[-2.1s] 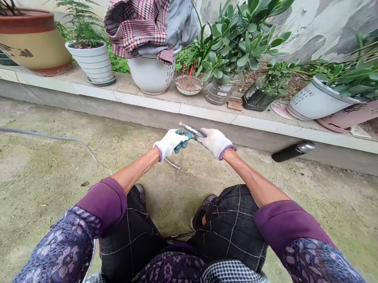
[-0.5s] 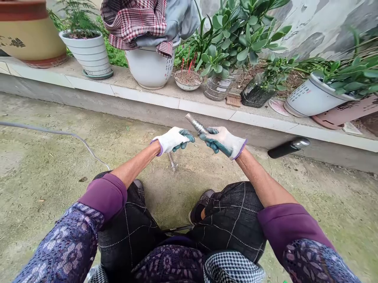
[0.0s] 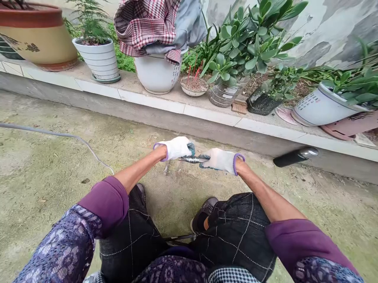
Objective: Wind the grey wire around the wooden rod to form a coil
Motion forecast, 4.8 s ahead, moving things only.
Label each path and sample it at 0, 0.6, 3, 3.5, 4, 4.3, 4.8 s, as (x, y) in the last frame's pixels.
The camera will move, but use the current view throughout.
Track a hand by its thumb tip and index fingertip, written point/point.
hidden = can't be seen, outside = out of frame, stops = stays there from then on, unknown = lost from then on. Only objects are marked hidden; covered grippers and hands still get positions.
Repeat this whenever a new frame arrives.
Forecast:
wooden rod with grey wire coil: (207, 134) (205, 135) (210, 143) (219, 140) (214, 144) (222, 133) (213, 147)
short wooden stick with wire wrapped on it: (167, 168) (174, 167) (184, 164) (188, 161) stops
left hand: (190, 153)/(190, 157) (199, 145)/(200, 148) (202, 149)/(202, 151) (204, 143)/(205, 145) (210, 151)/(209, 154) (207, 146)/(211, 148) (205, 146)/(206, 148)

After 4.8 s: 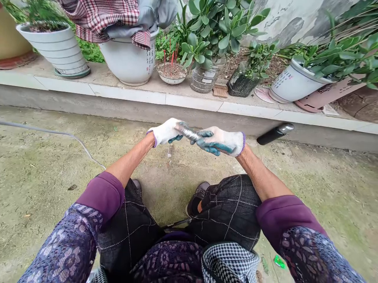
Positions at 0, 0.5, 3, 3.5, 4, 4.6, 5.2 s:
wooden rod with grey wire coil: (193, 136) (194, 137) (197, 136) (195, 139) (195, 137) (194, 133) (192, 153)
short wooden stick with wire wrapped on it: (169, 154) (169, 155) (174, 161) (177, 165) (175, 159) (175, 164) (177, 154)
right hand: (196, 146)/(193, 145) (195, 144)/(195, 143) (199, 142)/(202, 141) (198, 150)/(194, 147) (196, 144)/(199, 142) (195, 142)/(193, 141) (197, 162)/(197, 159)

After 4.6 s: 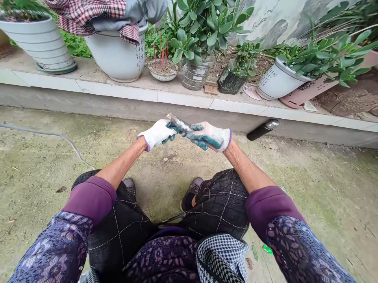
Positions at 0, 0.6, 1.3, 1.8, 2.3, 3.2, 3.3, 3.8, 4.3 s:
wooden rod with grey wire coil: (185, 128) (183, 148) (185, 139) (184, 128) (186, 123) (178, 120) (179, 119) (185, 122) (186, 136)
short wooden stick with wire wrapped on it: (167, 160) (169, 150) (171, 170) (172, 160) (171, 163) (177, 159) (177, 159) (169, 176) (169, 168)
left hand: (177, 134)/(177, 136) (177, 139)/(179, 140) (177, 136)/(180, 136) (182, 135)/(183, 137) (185, 129)/(186, 124) (185, 126)/(178, 126) (185, 125)/(178, 126) (181, 130)/(179, 131) (181, 145)/(182, 145)
right hand: (186, 137)/(184, 137) (189, 157)/(189, 154) (189, 150)/(186, 148) (187, 136)/(189, 136) (186, 129)/(185, 134) (183, 130)/(185, 130) (183, 129)/(185, 130) (191, 130)/(184, 136) (189, 140)/(197, 142)

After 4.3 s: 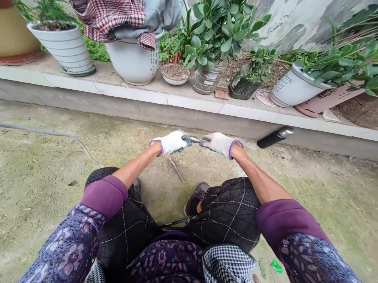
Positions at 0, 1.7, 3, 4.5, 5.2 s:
wooden rod with grey wire coil: (196, 140) (193, 126) (203, 135) hidden (199, 125)
short wooden stick with wire wrapped on it: (177, 171) (174, 173) (178, 175) (172, 180) (167, 182)
left hand: (190, 149)/(191, 149) (184, 132)/(186, 131) (197, 142)/(197, 143) (191, 151)/(192, 151) (189, 135)/(190, 137)
right hand: (198, 144)/(206, 146) (198, 134)/(200, 136) (205, 141)/(207, 142) unknown

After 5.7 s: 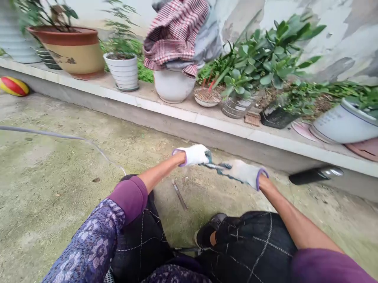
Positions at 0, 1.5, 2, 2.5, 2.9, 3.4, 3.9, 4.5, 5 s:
wooden rod with grey wire coil: (215, 167) (218, 168) (231, 147) (221, 163) (228, 148) (220, 166) (221, 152) (219, 160) (220, 159)
short wooden stick with wire wrapped on it: (180, 195) hidden (199, 195) (196, 187) (202, 194) (196, 181) (195, 186) (188, 176) (188, 177)
right hand: (218, 170)/(219, 172) (220, 174)/(221, 175) (233, 156)/(228, 156) (226, 166)/(227, 166) (231, 158)/(229, 158) (230, 177)/(225, 176) (226, 161)/(226, 162) (225, 173)/(217, 171) (222, 165)/(221, 165)

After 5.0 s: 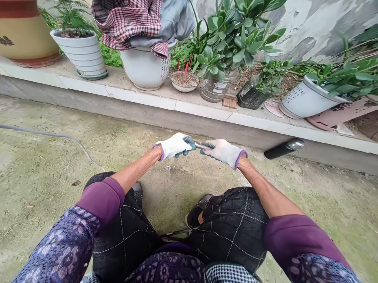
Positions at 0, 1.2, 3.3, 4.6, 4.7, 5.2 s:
wooden rod with grey wire coil: (201, 145) (200, 149) (196, 154) (196, 153) (194, 152) (198, 137)
short wooden stick with wire wrapped on it: (169, 168) (168, 166) (161, 164) (164, 160) (165, 160) (183, 159)
left hand: (194, 149)/(193, 149) (192, 151)/(190, 154) (186, 152)/(188, 151) (187, 146)/(188, 147) (187, 147)/(188, 148) (190, 137)/(191, 138)
right hand: (202, 152)/(202, 151) (203, 157)/(205, 156) (201, 160)/(202, 161) (204, 160)/(204, 160) (202, 159)/(202, 159) (201, 144)/(203, 144)

